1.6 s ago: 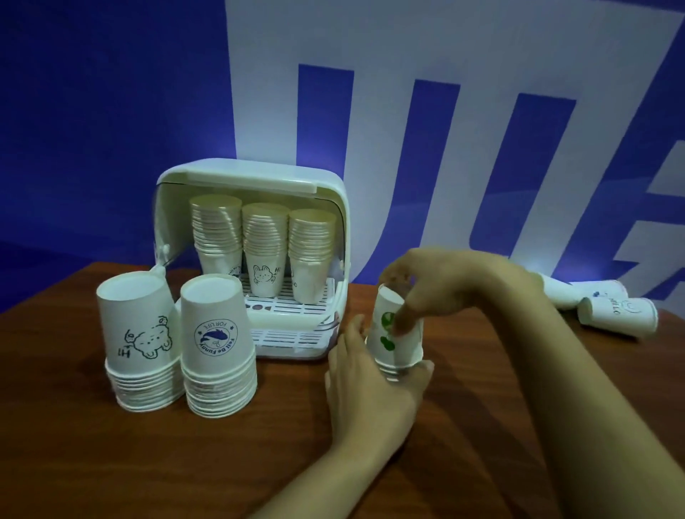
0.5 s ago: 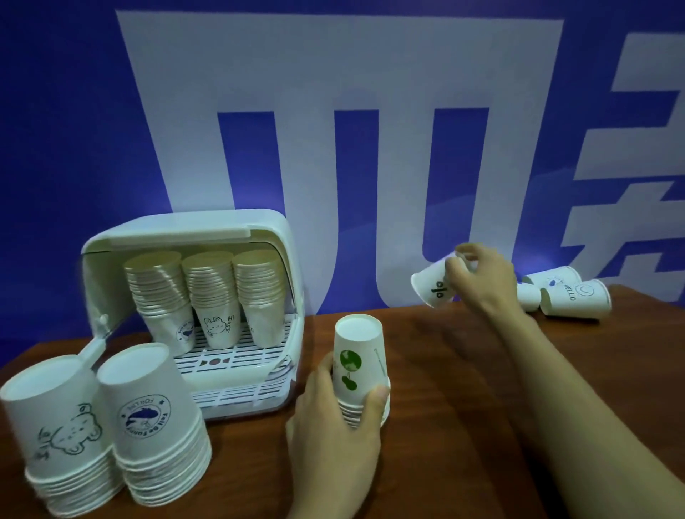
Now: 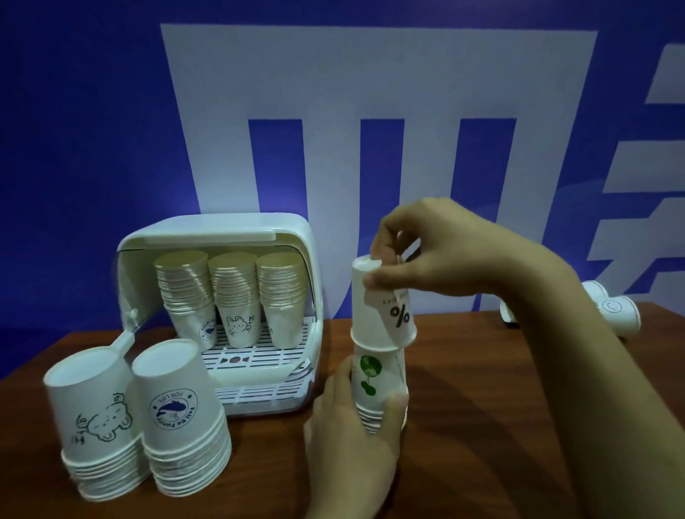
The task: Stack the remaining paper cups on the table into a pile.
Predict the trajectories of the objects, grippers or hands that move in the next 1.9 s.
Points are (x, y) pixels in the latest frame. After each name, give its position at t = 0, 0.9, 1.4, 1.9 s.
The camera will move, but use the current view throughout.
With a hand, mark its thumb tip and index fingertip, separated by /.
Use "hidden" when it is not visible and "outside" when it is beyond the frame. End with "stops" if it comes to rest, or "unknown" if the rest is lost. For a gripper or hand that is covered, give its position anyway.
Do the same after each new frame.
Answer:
paper cup with percent sign: (382, 303) (382, 364) stops
paper cup with blue logo: (592, 292) (592, 292) (598, 298) (625, 329)
paper cup with smiley print: (618, 316) (618, 316) (618, 316) outside
stack of mixed paper cups: (380, 401) (383, 386) stops
left hand: (402, 386)/(352, 345) (418, 393)/(364, 346) unknown
right hand: (364, 277)/(387, 269) (470, 328)/(485, 302) (549, 299)/(550, 311) (672, 362)/outside

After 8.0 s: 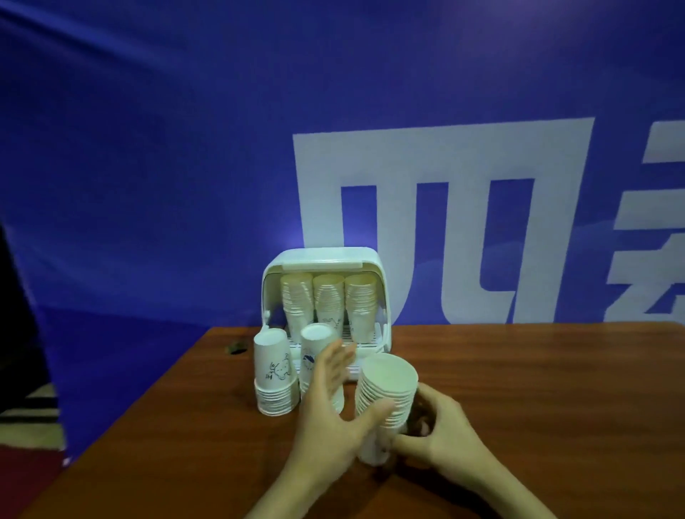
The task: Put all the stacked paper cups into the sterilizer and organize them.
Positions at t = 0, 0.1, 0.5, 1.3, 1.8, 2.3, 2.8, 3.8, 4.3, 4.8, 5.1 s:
stack of mixed paper cups: hidden (397, 407) (405, 400) (403, 398) (396, 391) (388, 389) (392, 390) (396, 391) (394, 380) (370, 306) (368, 306)
cup stack with bear print: (275, 371) (275, 371) (272, 373) (275, 318) (287, 325) (280, 324) (270, 320) stops
cup stack with whale logo: (319, 364) (319, 364) (319, 364) (319, 364) (319, 364) (319, 364) (315, 376) (314, 298) (344, 321) stops

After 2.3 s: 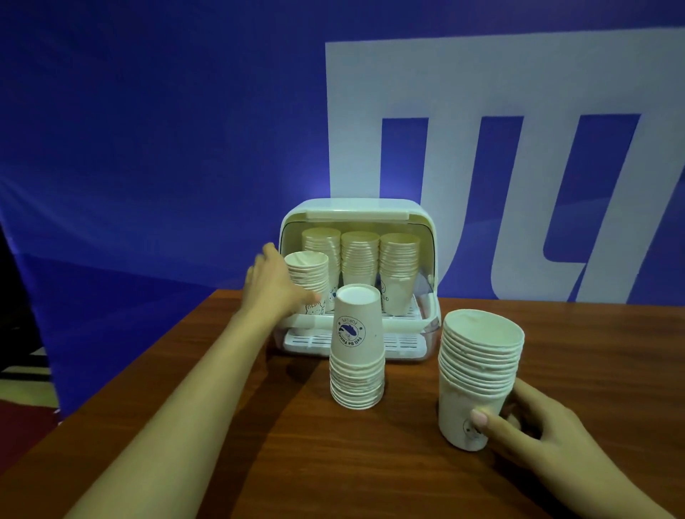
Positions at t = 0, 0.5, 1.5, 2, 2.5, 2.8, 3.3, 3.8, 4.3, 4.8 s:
stack of mixed paper cups: (477, 378) (483, 381) (489, 381) (481, 364) (432, 262) (427, 264) (389, 277) (396, 282) (402, 283) (402, 281)
cup stack with bear print: (307, 285) (307, 268) (307, 268) (307, 268) (307, 268) (307, 268) (307, 268) (322, 274) stops
cup stack with whale logo: (356, 346) (358, 353) (356, 251) (389, 285) (389, 283) (388, 287) (349, 281) (362, 277) stops
left hand: (315, 295)/(272, 254) (376, 338)/(371, 296) (386, 288)/(344, 246) (387, 310)/(350, 294) (388, 279)/(390, 239) (384, 294)/(400, 246) (336, 268)/(347, 253) (338, 257)/(330, 225) (326, 290)/(309, 277) (329, 296)/(302, 248)
right hand: (483, 411)/(468, 372) (485, 410)/(470, 389) (478, 410)/(471, 383) (477, 398)/(474, 383) (426, 280)/(447, 303) (418, 283)/(439, 287) (372, 300)/(398, 289) (380, 293)/(422, 259) (383, 288)/(427, 256) (388, 288)/(426, 250)

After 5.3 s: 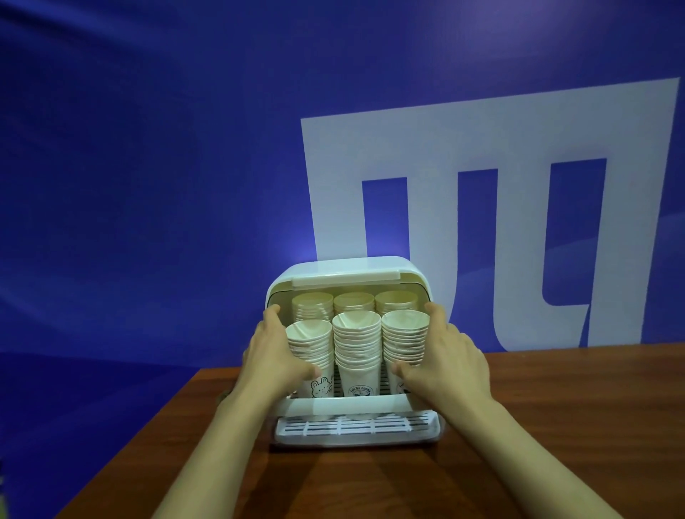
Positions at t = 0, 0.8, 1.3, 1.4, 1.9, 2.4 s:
clear sterilizer lid: (346, 279) (347, 279) (345, 296) (347, 305) (348, 343) (348, 340)
left hand: (322, 369)/(273, 301) (316, 328)/(273, 293) (254, 295)/(265, 319) (252, 303)/(266, 330) (274, 396)/(265, 377) (284, 423)/(277, 397)
right hand: (390, 357)/(425, 307) (386, 332)/(439, 290) (433, 289)/(431, 316) (430, 295)/(434, 322) (422, 400)/(429, 358) (438, 437)/(447, 421)

